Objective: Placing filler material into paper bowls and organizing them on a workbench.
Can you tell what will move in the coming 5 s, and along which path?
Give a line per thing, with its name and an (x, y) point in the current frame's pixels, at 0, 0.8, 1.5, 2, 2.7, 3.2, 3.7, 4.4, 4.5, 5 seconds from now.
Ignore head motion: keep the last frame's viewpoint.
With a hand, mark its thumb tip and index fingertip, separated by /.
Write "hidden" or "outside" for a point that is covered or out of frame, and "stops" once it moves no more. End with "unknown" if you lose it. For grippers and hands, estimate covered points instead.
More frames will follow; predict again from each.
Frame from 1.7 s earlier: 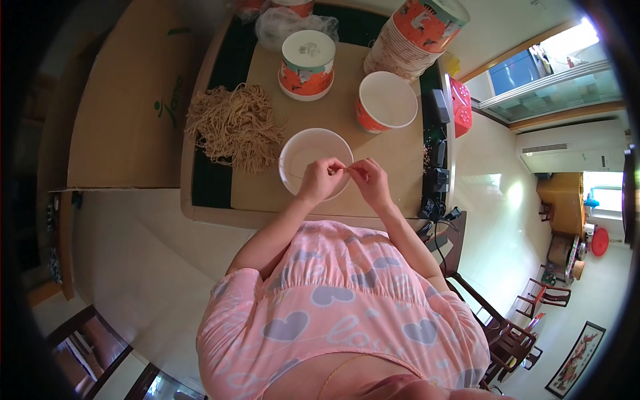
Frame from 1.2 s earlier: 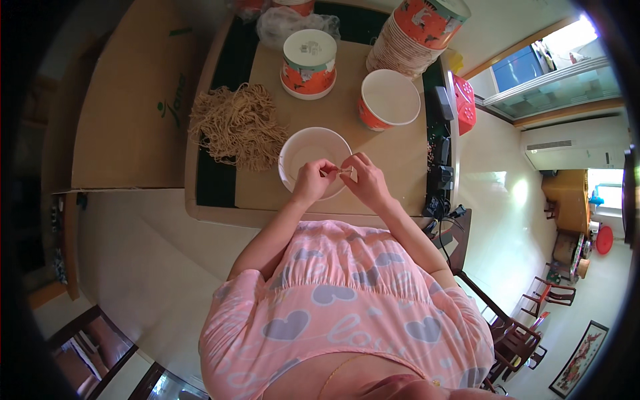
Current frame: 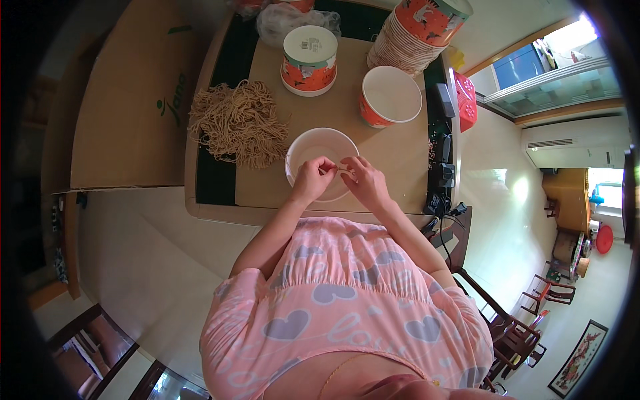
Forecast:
orange patterned paper bowl: (321, 162) (320, 163) (319, 163) (318, 167) (316, 173) (323, 175) (322, 173) (324, 168) stops
left hand: (334, 169)/(333, 168) (337, 169)/(338, 168) (336, 164)/(335, 166) (334, 162)/(332, 165) (332, 162)/(330, 166) (322, 154)/(321, 155) (334, 169)/(331, 168) (341, 175)/(341, 164) (340, 170)/(338, 164) (347, 172)/(347, 167)
right hand: (344, 174)/(344, 165) (344, 175)/(345, 172) (343, 173)/(344, 172) (342, 172)/(347, 172) (346, 173)/(346, 170) (350, 173)/(350, 171) (352, 170)/(352, 168) stops

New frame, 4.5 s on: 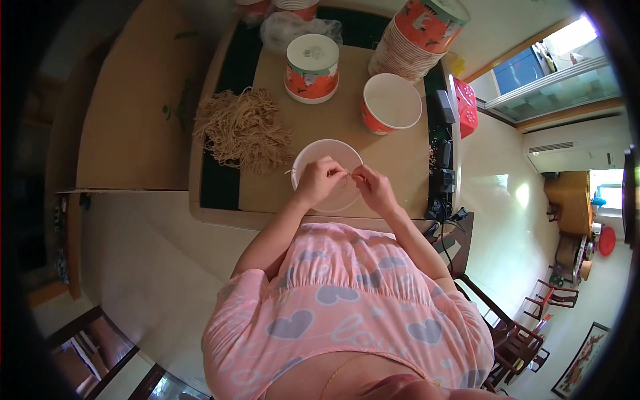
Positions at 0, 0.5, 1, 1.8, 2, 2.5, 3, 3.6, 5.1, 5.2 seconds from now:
orange patterned paper bowl: (327, 174) (328, 174) (328, 174) (327, 174) (328, 173) (328, 187) (337, 176) (344, 193) (437, 15) (433, 16)
piece of tan twine: (349, 174) (352, 174) (350, 177) (350, 172) (355, 172) (364, 179) (345, 162) hidden hidden hidden
left hand: (343, 175)/(340, 169) (349, 178)/(350, 172) (345, 176)/(343, 173) (346, 170)/(341, 170) (351, 171)/(348, 171) (357, 188)/(356, 189) (325, 163)/(321, 161) (310, 182)/(314, 184) (441, 23)/(451, 5) (435, 30)/(448, 9)
right hand: (357, 178)/(357, 176) (358, 178)/(358, 176) (357, 180)/(357, 178) (357, 178)/(357, 175) (357, 178)/(358, 174) (369, 180)/(370, 178) (373, 166)/(372, 157) (367, 180)/(362, 187) (455, 48)/(450, 41) (452, 65)/(447, 60)

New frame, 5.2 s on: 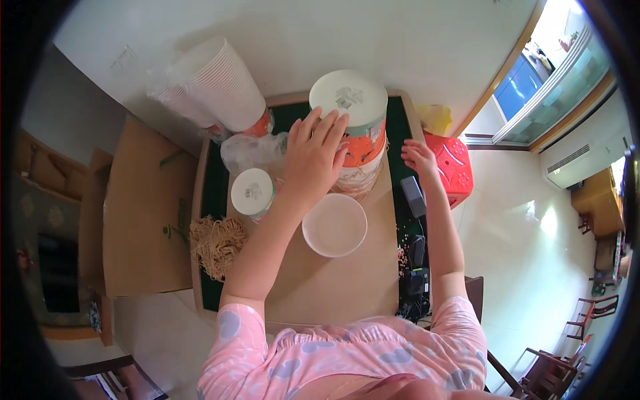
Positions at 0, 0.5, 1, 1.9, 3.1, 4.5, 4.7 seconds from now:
orange patterned paper bowl: (351, 116) (335, 144) stops
orange patterned paper bowl: (335, 225) (331, 231) (304, 272) stops
piece of tan twine: hidden hidden hidden hidden (213, 269) (315, 301) (321, 297)
left hand: (341, 150)/(346, 115) (292, 265)/(290, 254) (243, 273)/(242, 272) (254, 246)/(254, 245) (205, 264)/(206, 264) (313, 292)/(310, 303) (318, 291)/(316, 298)
right hand: (408, 150)/(404, 143) (360, 232)/(363, 215) (336, 267)/(340, 251) (358, 271)/(357, 260) (331, 290)/(326, 284) (319, 302)/(319, 300) (324, 296)/(326, 295)

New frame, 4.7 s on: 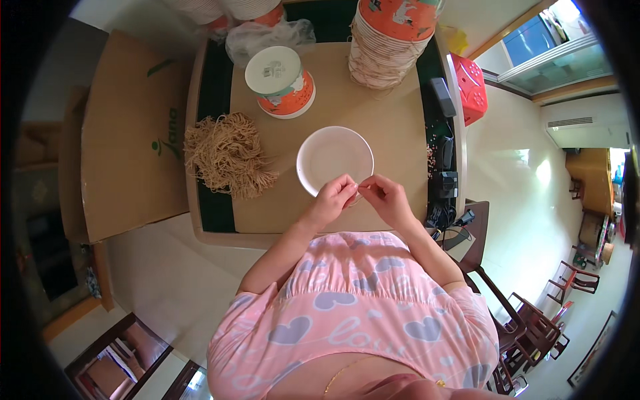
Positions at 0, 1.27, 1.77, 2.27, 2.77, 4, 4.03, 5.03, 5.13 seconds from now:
orange patterned paper bowl: (335, 162) (335, 162) (335, 162) (335, 163) (336, 163) (319, 156) stops
piece of tan twine: (358, 192) (370, 174) (372, 172) (379, 186) (380, 187) (352, 205) stops
left hand: (354, 185)/(352, 194) (368, 170)/(366, 180) (368, 171)/(365, 172) (366, 167)/(363, 159) (370, 168)/(368, 162) (336, 172)/(341, 152) (337, 173)/(342, 155) (341, 177)/(341, 173) (341, 176)/(341, 172)
right hand: (362, 191)/(363, 190) (373, 174)/(373, 172) (378, 169)/(378, 168) (376, 162)/(375, 162) (377, 164)/(376, 164) (348, 168)/(348, 170) (348, 168)/(347, 171) (350, 179)/(351, 174) (351, 177)/(352, 172)

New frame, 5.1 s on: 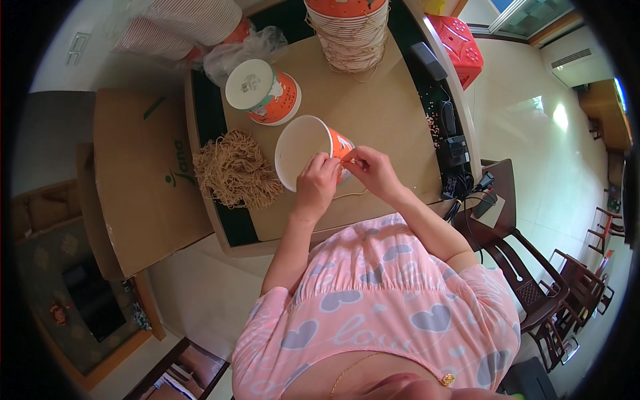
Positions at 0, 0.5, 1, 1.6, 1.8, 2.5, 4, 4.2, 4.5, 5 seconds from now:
orange patterned paper bowl: (311, 153) (309, 155) (310, 155) (311, 155) (312, 157) (333, 160) stops
piece of tan twine: (358, 193) (357, 193) (358, 193) (358, 194) (359, 193) (362, 164) (362, 155) stops
left hand: (338, 167)/(337, 163) (331, 164)/(328, 148) (334, 166)/(330, 149) (334, 163)/(332, 148) (339, 159)/(341, 151) (352, 152)/(359, 153) (360, 150)/(362, 152) (354, 148)/(356, 150) (353, 146)/(354, 147) (360, 149)/(360, 147)
right hand: (349, 166)/(348, 161) (342, 153)/(346, 149) (343, 157)/(345, 152) (343, 155)/(347, 152) (349, 156)/(351, 152) (345, 188)/(342, 181) (358, 141)/(357, 141) (357, 150)/(356, 146) (361, 156)/(360, 150) (356, 140)/(355, 140)

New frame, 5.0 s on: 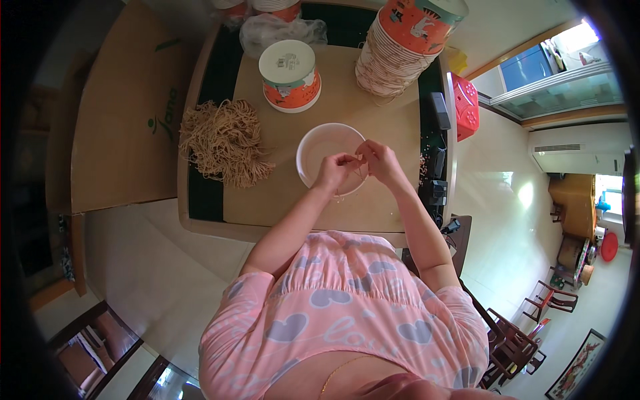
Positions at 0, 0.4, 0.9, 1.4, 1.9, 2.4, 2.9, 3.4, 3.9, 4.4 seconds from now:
orange patterned paper bowl: (332, 159) (331, 158) (329, 155) (332, 149) (328, 150) (321, 156) (321, 157) stops
piece of tan twine: (360, 167) (358, 166) (358, 165) (357, 168) (354, 162) (352, 166) (352, 163) (347, 165) stops
left hand: (359, 163)/(359, 161) (358, 162)/(357, 161) (351, 175)/(357, 167) (353, 172)/(350, 172) (352, 171)/(349, 170) (349, 161)/(350, 169) (345, 159)/(348, 164) (344, 167)/(345, 166) (342, 165)/(346, 162) (341, 167)/(340, 165)
right hand: (360, 154)/(358, 154) (359, 156)/(358, 154) (358, 156)/(359, 154) (360, 162)/(361, 160) (362, 163)/(358, 156) (359, 166)/(360, 163) (355, 165)/(354, 161) (353, 168)/(352, 162) stops

